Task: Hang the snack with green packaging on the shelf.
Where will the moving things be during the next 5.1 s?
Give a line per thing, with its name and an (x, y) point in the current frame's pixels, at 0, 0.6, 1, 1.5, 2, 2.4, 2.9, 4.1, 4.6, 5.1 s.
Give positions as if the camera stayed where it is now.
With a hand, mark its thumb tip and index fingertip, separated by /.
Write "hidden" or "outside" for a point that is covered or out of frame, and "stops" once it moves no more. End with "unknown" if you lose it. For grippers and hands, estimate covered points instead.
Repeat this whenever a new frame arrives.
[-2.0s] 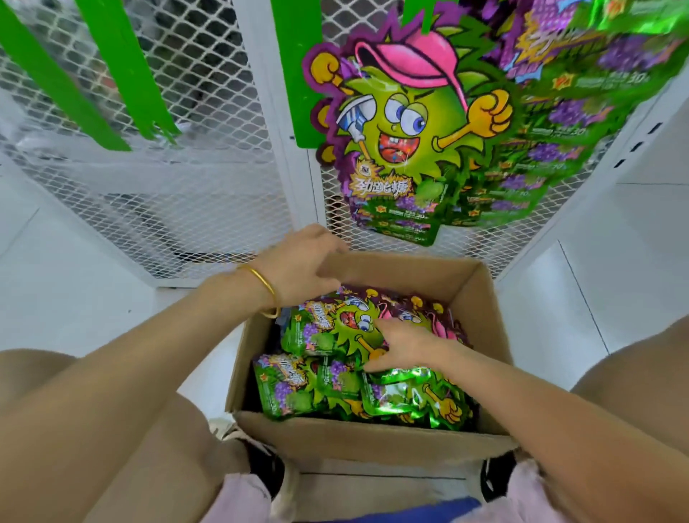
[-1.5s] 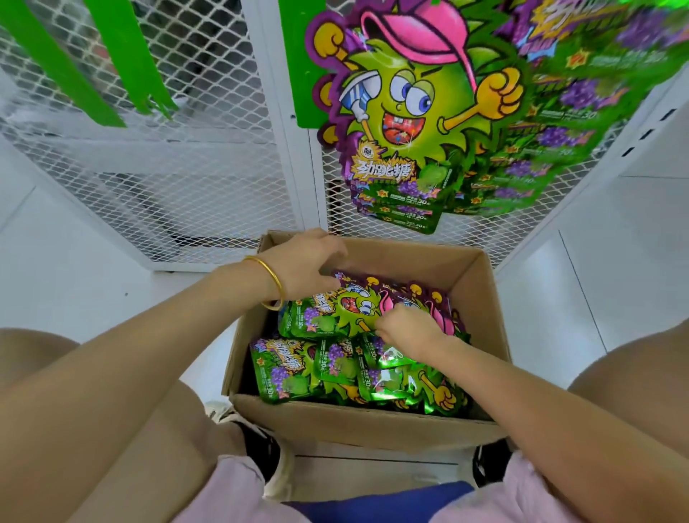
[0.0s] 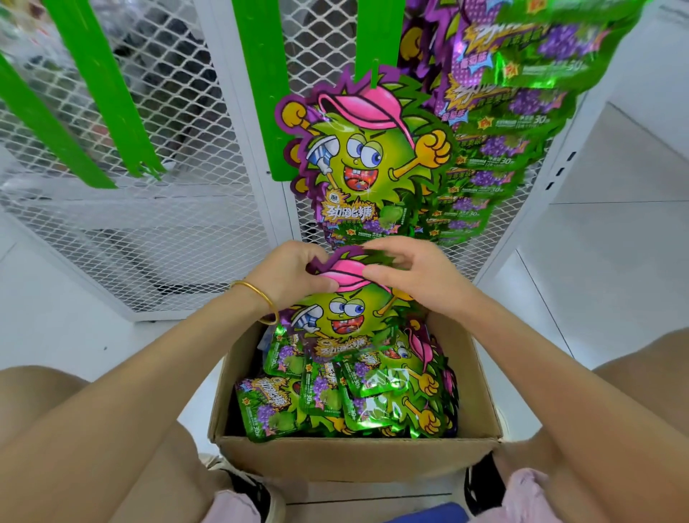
green cartoon candy packet: (348, 307) (389, 180) (399, 123) (385, 125) (378, 139) (371, 128) stops
green cartoon candy packet: (390, 369) (390, 369) (390, 369) (390, 369) (390, 369) (390, 369) (390, 369) (382, 354) (385, 298) (338, 323)
left hand: (341, 284)/(335, 281) (359, 7)/outside outside/(386, 2) outside (353, 55)/outside (315, 215)/(312, 174) (333, 223)/(310, 176) (312, 290)/(303, 255) (340, 386)/(340, 310) (317, 304)/(319, 299)
right hand: (364, 267)/(355, 249) (395, 93)/(399, 86) outside outside (423, 31)/outside (401, 181)/(405, 158) (408, 218)/(426, 182) (354, 390)/(360, 361) (399, 281)/(393, 284) (403, 281)/(413, 292)

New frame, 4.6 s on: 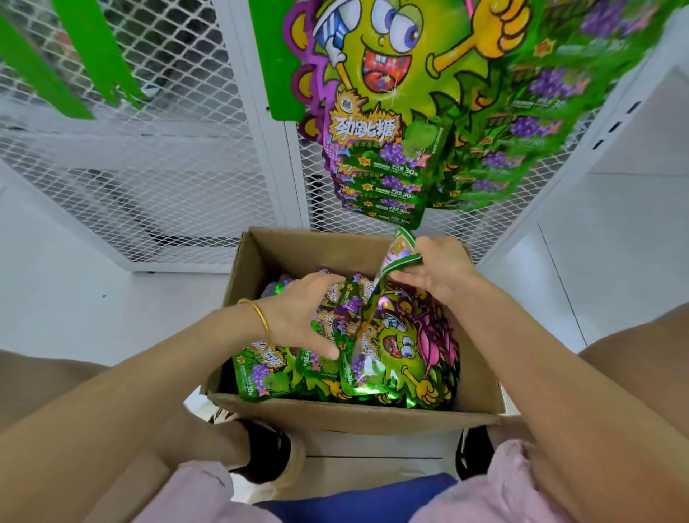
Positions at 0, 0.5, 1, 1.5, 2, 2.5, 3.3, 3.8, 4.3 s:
green cartoon candy packet: (394, 264) (340, 288) (356, 275) (376, 211) outside outside (414, 34) stops
green cartoon candy packet: (396, 354) (396, 354) (396, 354) (396, 354) (396, 354) (396, 354) (396, 354) (396, 354) (386, 320)
left hand: (339, 353)/(343, 274) (318, 265)/(321, 260) (325, 236)/(317, 220) (366, 93)/(372, 64) outside outside outside (272, 255)/(283, 232) (300, 289)/(290, 262)
right hand: (410, 246)/(404, 249) (416, 246)/(424, 259) (390, 239)/(394, 232) (385, 101)/(394, 89) outside outside outside (349, 369)/(349, 311) (400, 252)/(410, 256)

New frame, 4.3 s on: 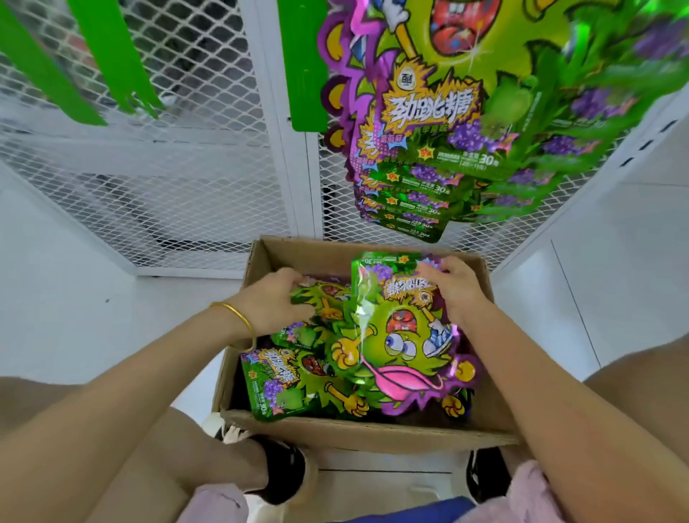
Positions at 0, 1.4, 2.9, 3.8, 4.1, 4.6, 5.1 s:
green cartoon candy packet: (401, 334) (444, 171) (445, 14) (445, 14) (445, 14) (445, 14) hidden
green cartoon candy packet: (321, 299) (341, 270) (341, 270) (320, 299) (360, 308) (367, 281) outside
left hand: (317, 305)/(306, 275) outside (372, 86)/(387, 11) (289, 260)/(288, 251) (317, 274)/(305, 243) (346, 235)/(344, 232) unknown
right hand: (416, 265)/(427, 269) outside (496, 22)/outside (369, 249)/(355, 258) (388, 285)/(369, 248) (380, 226)/(380, 223) unknown

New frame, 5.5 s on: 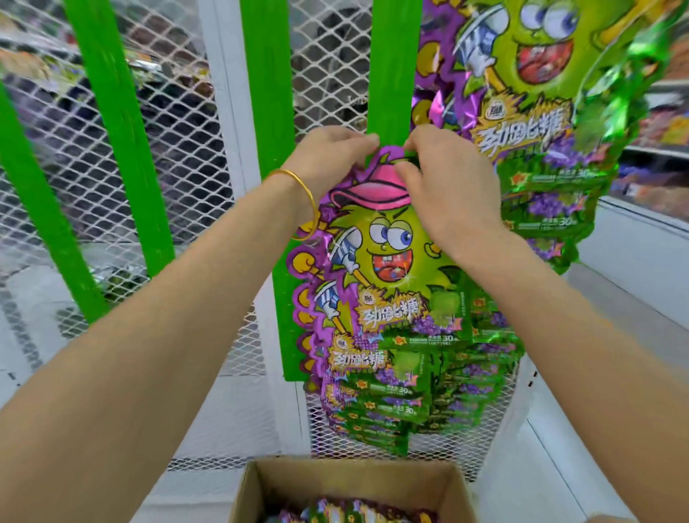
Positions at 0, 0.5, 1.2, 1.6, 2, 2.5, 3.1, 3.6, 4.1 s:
green cartoon candy packet: (390, 248) (378, 259) (380, 235) stops
green cartoon candy packet: outside outside outside outside outside outside outside outside (399, 405)
left hand: (377, 138)/(374, 152) (380, 136)/(371, 171) (324, 465)/(329, 425) outside/(293, 496) outside/(308, 507) outside (315, 509)/(312, 504) (339, 451)/(339, 453) (349, 246)/(353, 237)
right hand: (397, 153)/(410, 142) (393, 172)/(409, 159) (356, 447)/(347, 434) outside outside outside (356, 489)/(350, 488) (351, 442)/(351, 436) (389, 307)/(392, 292)

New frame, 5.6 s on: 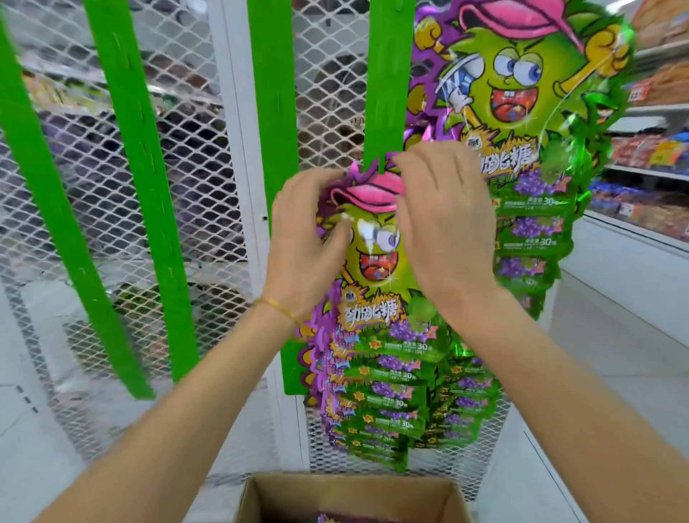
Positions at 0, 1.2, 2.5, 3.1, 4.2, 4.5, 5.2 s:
green cartoon candy packet: hidden outside (381, 292) (401, 174) hidden hidden hidden
left hand: (344, 220)/(341, 173) outside (363, 134)/(362, 137) (374, 61)/(370, 77) outside/(268, 518) outside/(256, 516) outside/(274, 511)
right hand: (410, 179)/(404, 165) outside (383, 196)/(392, 191) (398, 65)/(413, 51) outside outside outside

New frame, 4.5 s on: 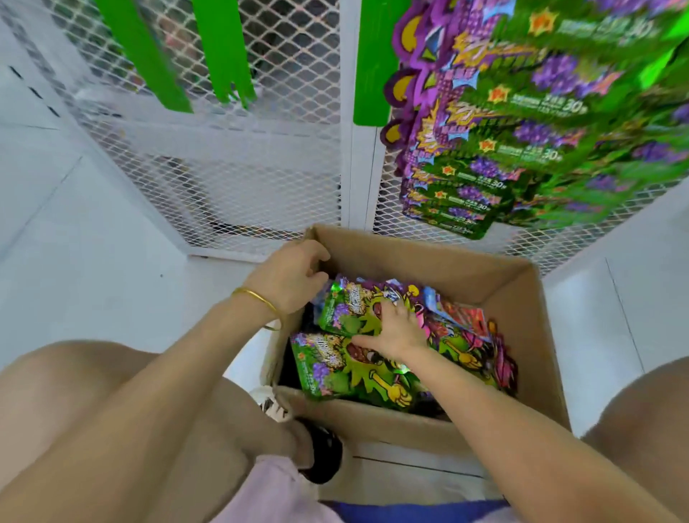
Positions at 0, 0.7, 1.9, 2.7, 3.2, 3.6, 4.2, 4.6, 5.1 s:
green cartoon candy packet: (368, 311) (384, 310) hidden hidden hidden hidden hidden hidden hidden
green cartoon candy packet: (355, 369) (355, 369) hidden hidden hidden hidden (357, 362) (365, 357) (457, 268)
left hand: (320, 271)/(324, 253) (338, 269)/(343, 253) unknown
right hand: (352, 338)/(383, 298) (416, 325)/(428, 325) unknown

